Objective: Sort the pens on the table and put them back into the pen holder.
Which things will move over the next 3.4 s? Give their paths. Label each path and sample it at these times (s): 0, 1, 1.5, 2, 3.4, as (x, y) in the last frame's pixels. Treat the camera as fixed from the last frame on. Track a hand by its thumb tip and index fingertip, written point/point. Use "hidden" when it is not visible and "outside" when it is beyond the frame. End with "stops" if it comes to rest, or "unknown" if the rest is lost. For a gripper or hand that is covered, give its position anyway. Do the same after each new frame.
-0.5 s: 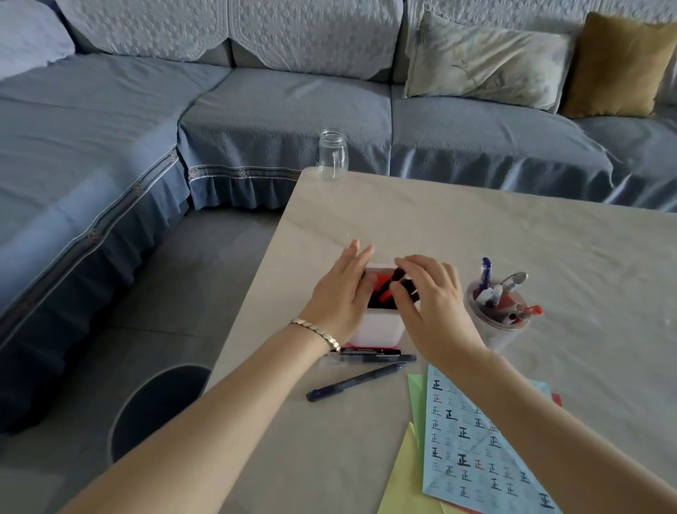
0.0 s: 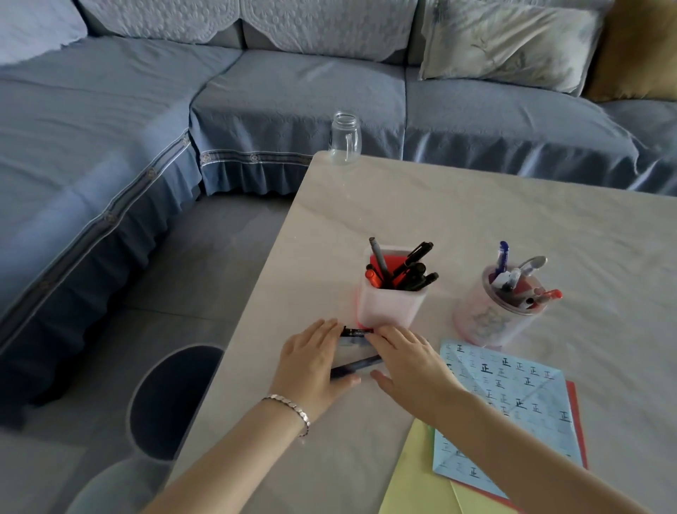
black pen: (355, 333) (501, 383) (473, 346) (425, 241) (395, 269)
pair of dark pens, one with a clear cap: (354, 364) (494, 410) (528, 404) (563, 359) (576, 279)
left hand: (362, 365)/(345, 312) (457, 352)/(471, 346) (448, 311)/(463, 307) (417, 232)/(415, 197) (535, 317)/(517, 274)
right hand: (366, 360)/(360, 319) (448, 395)/(474, 413) (477, 361)/(450, 370) (515, 328)/(520, 357) (551, 270)/(577, 245)

